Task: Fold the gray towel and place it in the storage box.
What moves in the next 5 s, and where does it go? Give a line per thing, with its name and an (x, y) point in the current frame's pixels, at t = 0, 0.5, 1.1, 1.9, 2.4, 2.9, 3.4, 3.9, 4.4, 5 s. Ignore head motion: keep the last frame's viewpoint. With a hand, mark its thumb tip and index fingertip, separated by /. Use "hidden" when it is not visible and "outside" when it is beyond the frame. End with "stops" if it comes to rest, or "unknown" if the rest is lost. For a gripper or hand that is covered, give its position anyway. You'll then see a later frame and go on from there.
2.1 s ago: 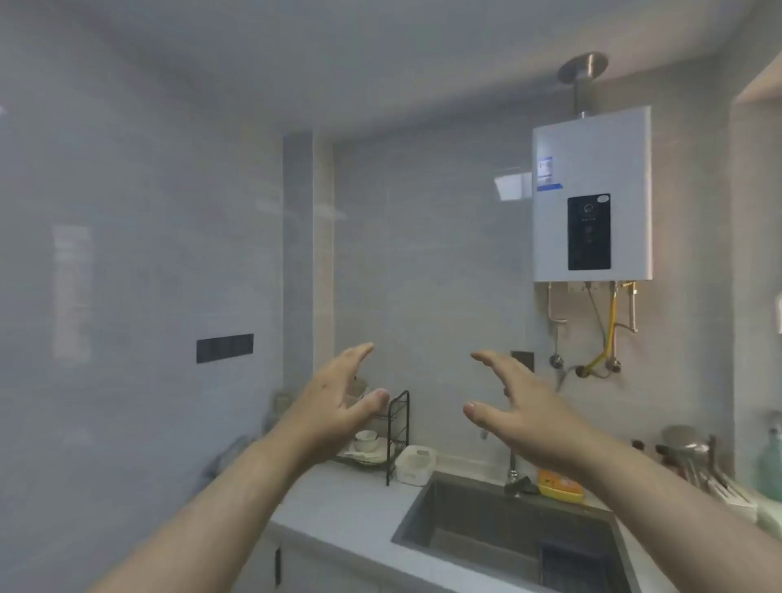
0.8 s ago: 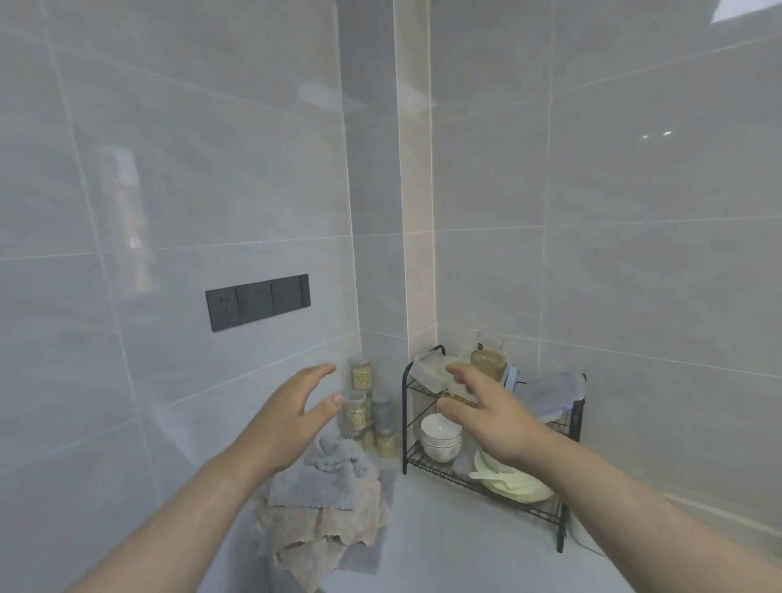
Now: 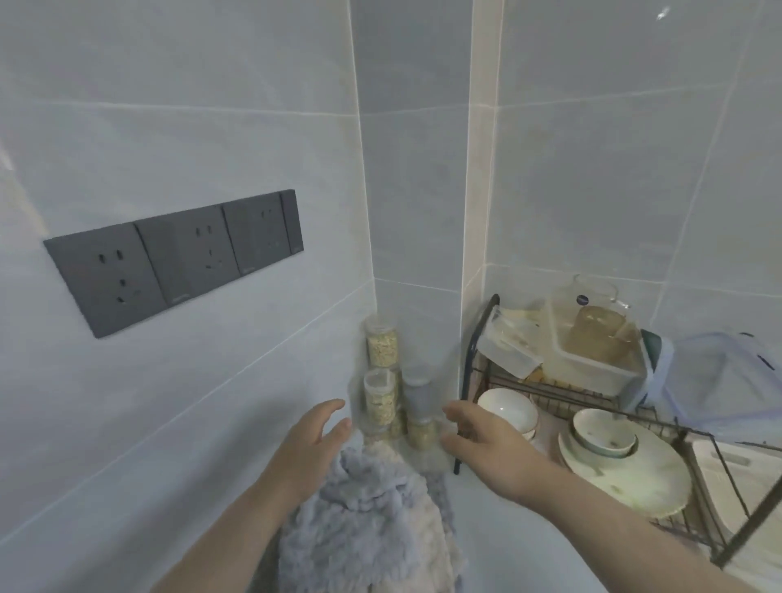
gray towel: (352, 520) (360, 531) (347, 534) outside outside outside outside outside outside outside
left hand: (350, 416)/(348, 395) (350, 449)/(353, 433) (342, 453)/(339, 450) outside (557, 564)/(553, 553) outside outside (522, 527)/(518, 538) (505, 535)/(513, 539) outside
right hand: (438, 429)/(438, 404) (400, 452)/(404, 477) (402, 499)/(409, 505) outside outside outside outside outside outside outside

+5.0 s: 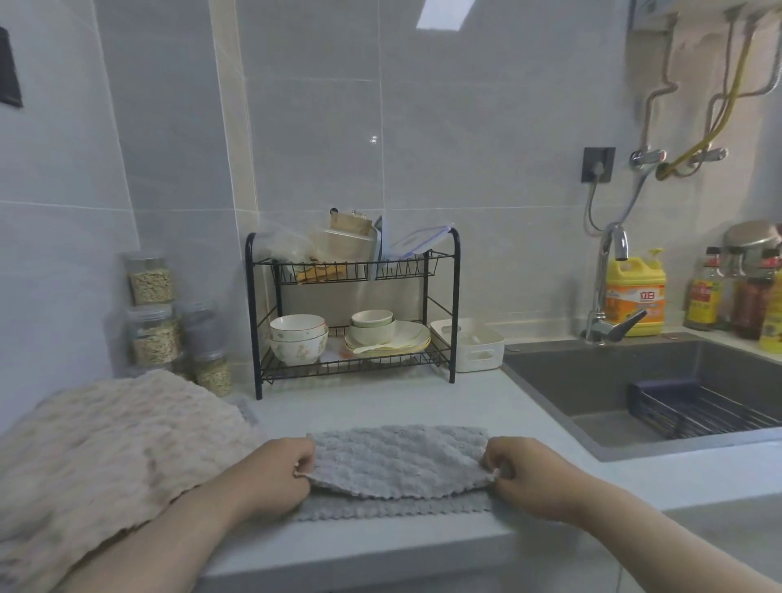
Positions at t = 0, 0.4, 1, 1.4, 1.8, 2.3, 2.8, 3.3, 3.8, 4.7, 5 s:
gray towel: (397, 468) (400, 474) (394, 472) (403, 471) (439, 463) (416, 468) (374, 464) (352, 465) (367, 467) (352, 469) (355, 469)
left hand: (291, 480)/(298, 476) (288, 510)/(292, 503) (348, 476)/(344, 431) (351, 484)/(339, 437) (443, 486)/(430, 434) (361, 381)/(395, 413) (344, 436)/(355, 437) (336, 441)/(329, 437) (319, 446)/(317, 437) (320, 456)/(312, 449) (327, 451)/(328, 420)
right hand: (506, 478)/(491, 474) (511, 497)/(509, 491) (452, 469)/(451, 430) (469, 445)/(495, 456) (503, 437)/(503, 413) (399, 397)/(405, 365) (417, 430)/(408, 421) (390, 442)/(387, 425) (401, 450)/(403, 429) (404, 488)/(373, 438) (370, 486)/(372, 441)

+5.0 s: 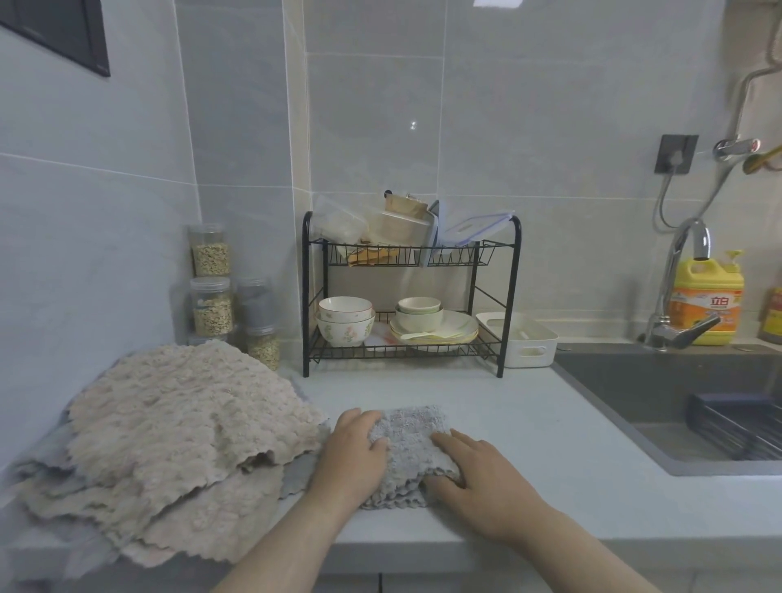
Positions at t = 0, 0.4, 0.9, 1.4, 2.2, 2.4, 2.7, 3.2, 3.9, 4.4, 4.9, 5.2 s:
gray towel: (409, 455) (409, 454) (415, 456) (426, 462) (446, 418) (447, 419) (446, 431) (444, 426) (444, 421) (444, 424) (460, 329) (566, 208)
left hand: (381, 434)/(381, 403) (379, 432)/(376, 402) (410, 451)/(395, 412) (429, 431)/(429, 424) (407, 423)/(410, 402) (407, 429)/(417, 403) (405, 428)/(415, 408) (417, 441)/(413, 417) (413, 429)/(414, 412) (409, 441)/(407, 410) (424, 337)/(431, 322) (520, 227)/(523, 206)
right hand: (427, 473)/(427, 428) (449, 486)/(424, 442) (425, 450)/(441, 423) (454, 448)/(452, 408) (480, 436)/(469, 406) (481, 438)/(471, 405) (489, 444)/(487, 423) (471, 437)/(471, 419) (474, 425)/(480, 408) (481, 442)/(482, 415) (503, 341)/(502, 327) (615, 212)/(623, 191)

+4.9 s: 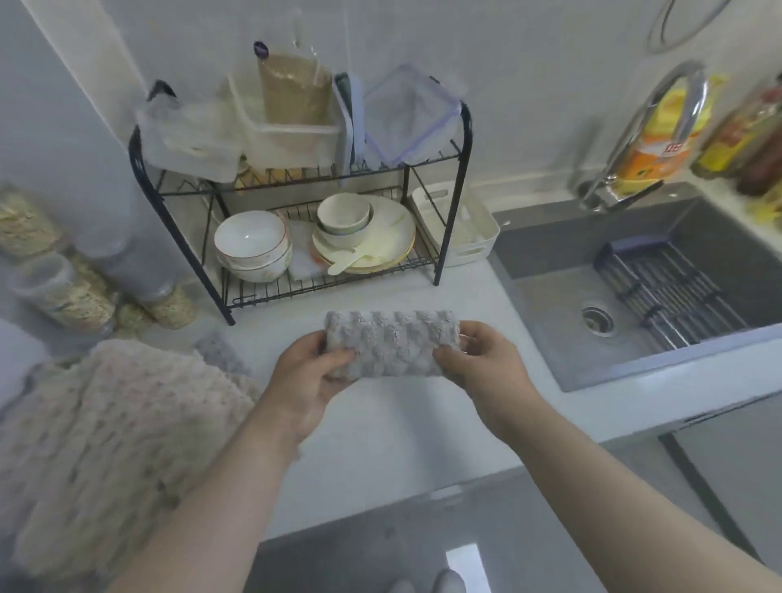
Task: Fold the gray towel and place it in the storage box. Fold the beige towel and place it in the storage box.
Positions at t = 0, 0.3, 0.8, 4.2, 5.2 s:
gray towel: (392, 344) (525, 274) outside outside outside
left hand: (353, 356)/(359, 342) (466, 278)/(473, 247) outside outside outside
right hand: (438, 356)/(438, 335) (591, 306)/(612, 275) outside outside outside

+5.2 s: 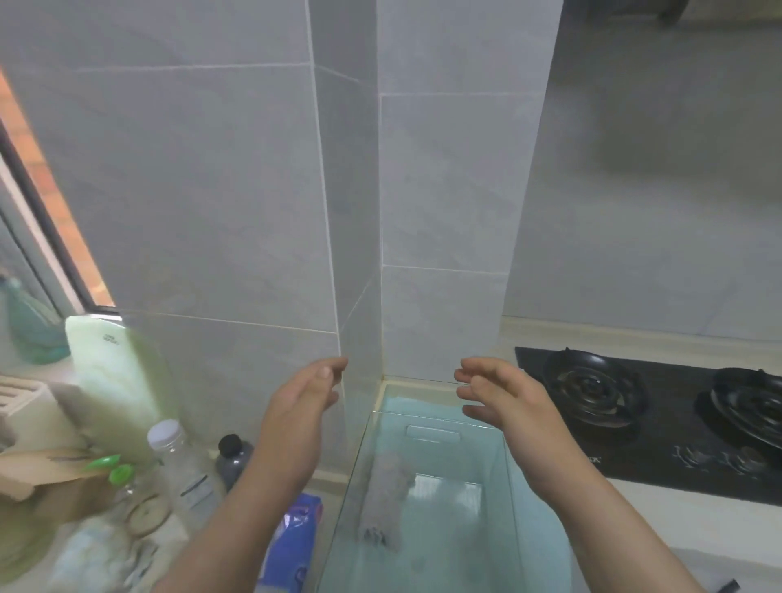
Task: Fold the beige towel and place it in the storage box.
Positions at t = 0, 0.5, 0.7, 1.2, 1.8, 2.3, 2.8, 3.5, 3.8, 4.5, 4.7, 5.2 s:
left hand: (328, 369)/(352, 358) outside unknown
right hand: (474, 382)/(459, 365) (541, 540)/(511, 506) outside unknown

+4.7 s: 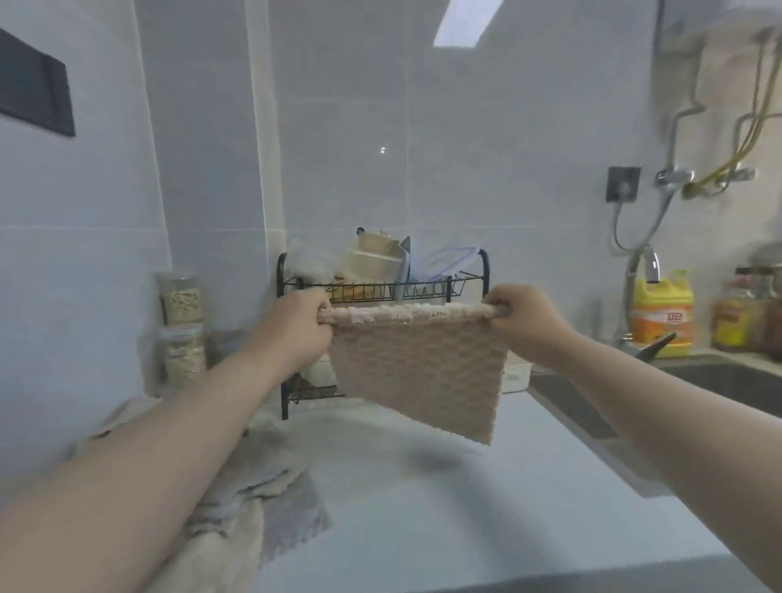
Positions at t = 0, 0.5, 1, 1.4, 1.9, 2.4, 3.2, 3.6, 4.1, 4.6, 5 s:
beige towel: (419, 367) (440, 529) (426, 503) (421, 512) (425, 486) (430, 511) (424, 509) (434, 502) (478, 498) (407, 522) (411, 506)
left hand: (322, 319)/(326, 325) (380, 488)/(375, 496) (392, 461)/(382, 476) (348, 426)/(349, 433) (342, 413)/(349, 418) (336, 544)/(344, 545) (394, 509)/(378, 462) (384, 504)/(376, 464) (460, 496)/(440, 451) (361, 502)/(364, 514) (353, 472)/(353, 505)
right hand: (490, 321)/(481, 318) (503, 484)/(498, 487) (469, 467)/(465, 448) (472, 423)/(466, 427) (497, 406)/(487, 403) (543, 534)/(534, 533) (468, 488)/(470, 470) (512, 469)/(519, 463) (521, 435)/(512, 405) (375, 464)/(379, 439) (443, 454)/(431, 444)

